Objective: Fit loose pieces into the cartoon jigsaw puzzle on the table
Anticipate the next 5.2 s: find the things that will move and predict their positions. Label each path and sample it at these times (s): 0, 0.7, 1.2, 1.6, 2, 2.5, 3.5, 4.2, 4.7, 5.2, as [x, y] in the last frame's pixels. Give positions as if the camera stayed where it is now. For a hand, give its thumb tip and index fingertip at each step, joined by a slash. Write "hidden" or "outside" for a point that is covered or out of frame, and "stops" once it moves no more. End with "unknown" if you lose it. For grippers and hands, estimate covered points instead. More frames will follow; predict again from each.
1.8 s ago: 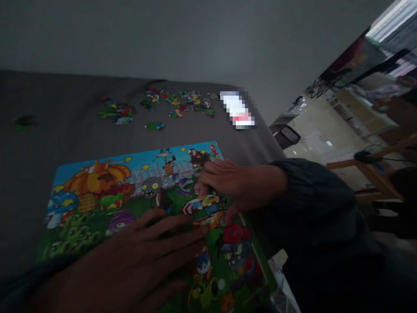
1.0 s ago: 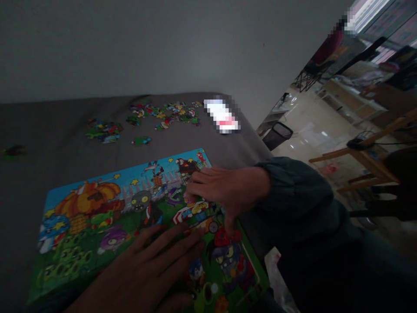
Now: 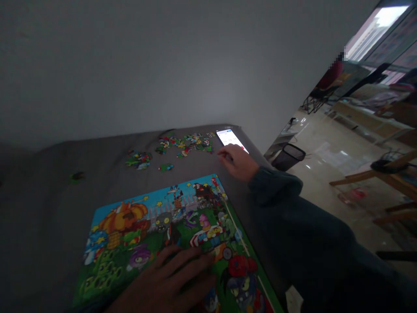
green puzzle piece: [222, 155] [213, 158] [211, 163] [210, 164] [208, 164] [208, 167] [208, 167] [187, 204] stops
left hand: outside/[217, 282] [148, 233]/[162, 216] [148, 232]/[162, 216] [147, 231]/[162, 219] [137, 232]/[147, 240] [115, 245]/[122, 254] [108, 245]/[120, 251] [114, 237]/[130, 241] [113, 237]/[129, 241] [116, 233]/[131, 240]
right hand: [220, 158]/[218, 156] [212, 161]/[213, 158] [213, 163]/[207, 161] [210, 166]/[207, 165] [211, 167]/[206, 164] [210, 170]/[204, 167] [208, 169]/[203, 164] [188, 222]/[175, 204] [184, 228]/[175, 205] [183, 225]/[176, 202]

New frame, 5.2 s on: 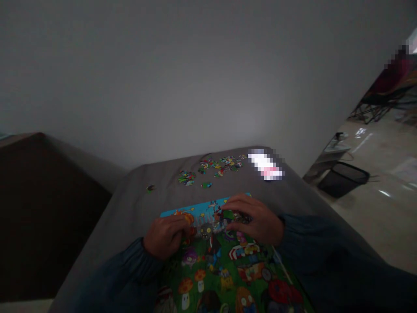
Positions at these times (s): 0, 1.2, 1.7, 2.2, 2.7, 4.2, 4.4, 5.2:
green puzzle piece: [229, 215] [271, 299] outside outside outside hidden hidden hidden
grey-purple puzzle piece: hidden hidden hidden hidden hidden hidden [234, 157] [223, 232]
left hand: [177, 230]/[185, 238] [183, 226]/[190, 237] [187, 228]/[190, 238] [185, 228]/[192, 239] [186, 230]/[192, 240] [186, 238]/[195, 245] [186, 239]/[194, 246] [216, 239]/[218, 235]
right hand: [227, 230]/[220, 211] outside outside outside [240, 213]/[240, 211] [226, 157]/[227, 153] [227, 155]/[231, 153] [217, 241]/[220, 243]

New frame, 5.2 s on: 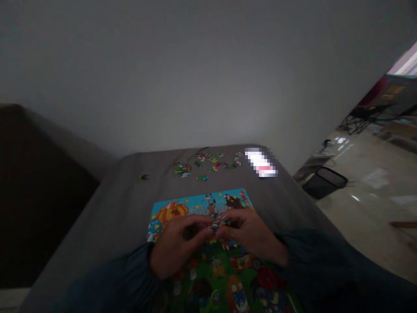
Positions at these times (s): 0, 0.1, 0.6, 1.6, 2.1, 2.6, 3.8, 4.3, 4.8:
grey-purple puzzle piece: [220, 223] [216, 223] [230, 212] [224, 218] [223, 218] [222, 220] [226, 221] stops
yellow-orange puzzle piece: [214, 226] [211, 224] [201, 211] [204, 213] stops
left hand: [213, 230]/[214, 226] [210, 226]/[212, 226] [197, 207]/[195, 209] [202, 209]/[199, 212] stops
right hand: [214, 232]/[216, 234] [217, 226]/[217, 233] [231, 203]/[222, 216] [224, 222]/[225, 220] [226, 220]/[226, 217] [224, 217]/[224, 215] [233, 230]/[228, 215] [237, 234]/[233, 221] [238, 234]/[235, 222]

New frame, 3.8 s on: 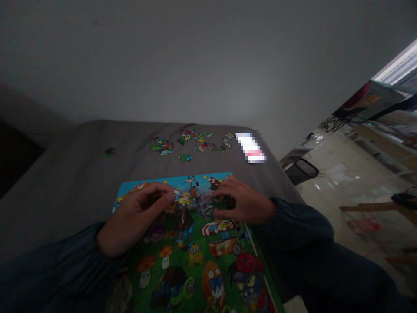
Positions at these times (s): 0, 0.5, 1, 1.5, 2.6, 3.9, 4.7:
right hand: [214, 216]/[209, 200] [218, 221]/[215, 206] [218, 221]/[216, 208] [202, 220]/[199, 201] [202, 214]/[200, 197] [219, 222]/[215, 213] [206, 217]/[202, 206]

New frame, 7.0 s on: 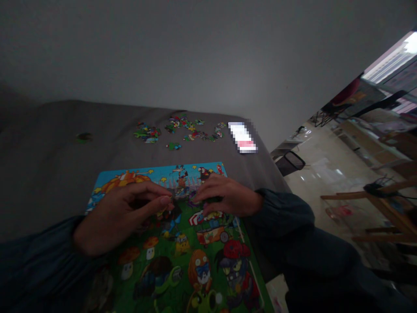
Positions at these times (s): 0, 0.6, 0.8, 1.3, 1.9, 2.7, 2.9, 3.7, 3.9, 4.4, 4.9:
yellow-orange puzzle piece: [168, 209] [166, 205] [175, 206] [197, 203] [144, 288] outside outside outside outside outside outside
left hand: [173, 201]/[171, 202] [164, 183]/[176, 189] [157, 183]/[180, 184] [152, 176]/[171, 173] [149, 172]/[157, 173] [152, 174]/[159, 176] stops
right hand: [204, 216]/[194, 203] [204, 214]/[192, 189] [197, 214]/[185, 188] [199, 207]/[198, 204] [139, 310]/[134, 293] outside outside outside outside outside outside

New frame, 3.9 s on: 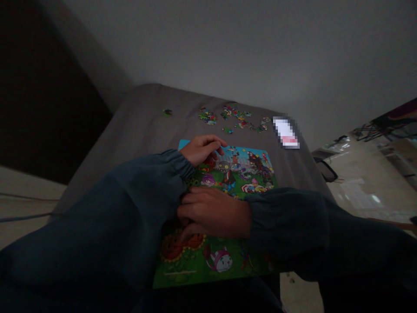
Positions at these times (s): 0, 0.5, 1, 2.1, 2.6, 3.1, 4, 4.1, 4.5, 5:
bunch of colorful puzzle pieces: [208, 116] [208, 116] [208, 116] [208, 116] [211, 114] [207, 115] [229, 138] [235, 148] [201, 134] [191, 136]
white-backed puzzle piece: hidden hidden hidden hidden hidden [208, 122] [226, 123] stops
white-backed puzzle piece: hidden hidden hidden hidden hidden hidden hidden [237, 161] [246, 170] [249, 173]
left hand: [221, 144]/[226, 147] [220, 144]/[226, 146] [221, 145]/[226, 147] [177, 109]/[175, 106] [221, 105]/[219, 105] [216, 104]/[213, 106] [247, 146]/[238, 144] [253, 156]/[241, 152] [204, 131]/[205, 126] [195, 137]/[198, 128]
right hand: [179, 246]/[185, 224] [173, 247]/[180, 221] [167, 250]/[176, 218] [251, 145]/[248, 148] [248, 149]/[245, 150] [248, 149]/[245, 151] [251, 152]/[243, 144] [245, 161]/[238, 150] [252, 160]/[247, 157] [250, 172]/[250, 175]

